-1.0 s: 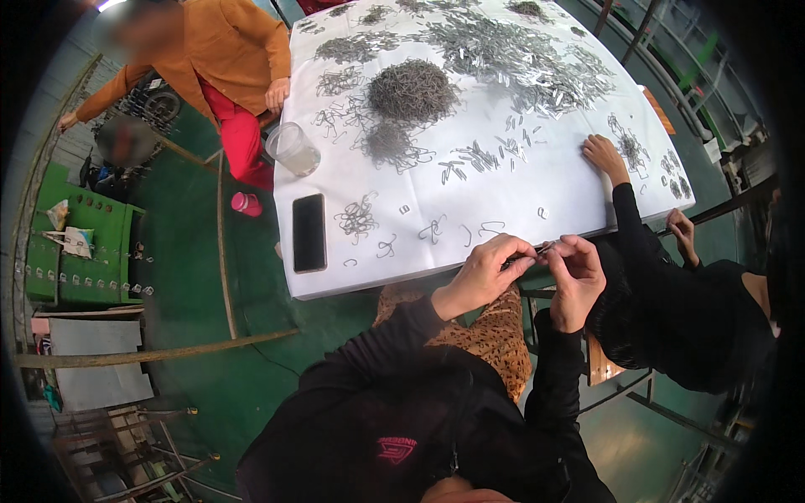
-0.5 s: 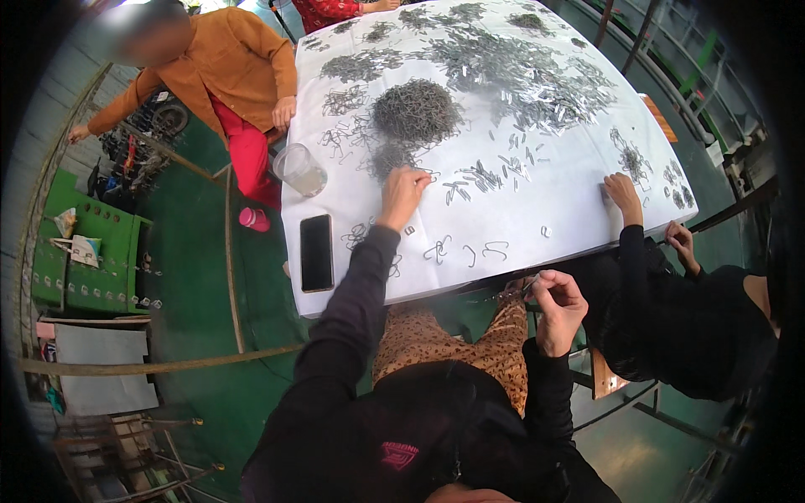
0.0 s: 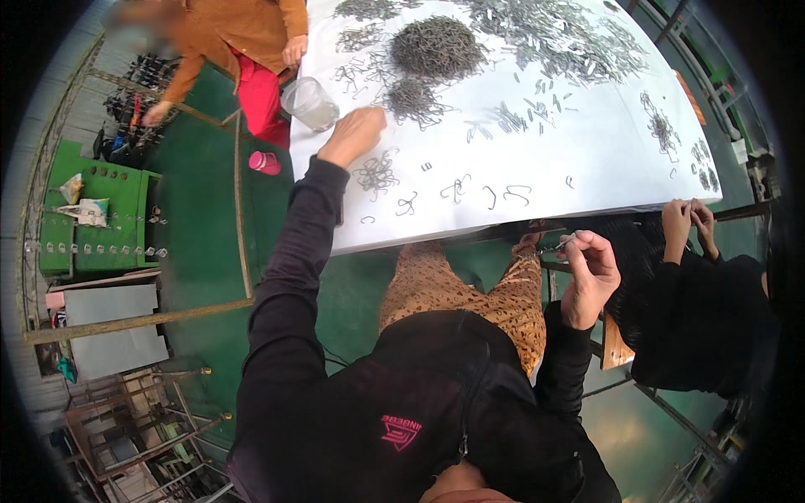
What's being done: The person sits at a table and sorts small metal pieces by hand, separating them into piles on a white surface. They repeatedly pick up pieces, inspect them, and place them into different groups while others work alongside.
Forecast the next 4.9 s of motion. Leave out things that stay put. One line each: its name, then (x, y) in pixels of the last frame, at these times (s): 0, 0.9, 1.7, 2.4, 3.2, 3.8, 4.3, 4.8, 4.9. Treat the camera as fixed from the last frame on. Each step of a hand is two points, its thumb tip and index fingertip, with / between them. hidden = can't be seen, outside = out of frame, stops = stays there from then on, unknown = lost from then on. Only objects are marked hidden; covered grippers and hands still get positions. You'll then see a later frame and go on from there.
small metal clip assembly: (562, 243) (570, 245) (569, 251) (564, 257) (567, 247) (556, 242) (551, 212) (545, 184) (549, 188)
small flat metal strip: hidden hidden hidden hidden (462, 154) (551, 237) hidden hidden hidden
left hand: (378, 123)/(377, 123) (456, 142)/(453, 137) (386, 148)/(384, 142) (523, 152)/(521, 144) (478, 151)/(479, 148) (549, 243)/(547, 233) (530, 236)/(531, 234) (525, 232)/(525, 227) (526, 231)/(525, 227)
right hand: (570, 243)/(579, 233) (578, 246)/(587, 236) (571, 258)/(579, 247) (568, 262)/(578, 253) (572, 252)/(581, 236) (550, 254)/(556, 239) (552, 127)/(553, 135) (551, 175)/(551, 170) (556, 189)/(556, 182)

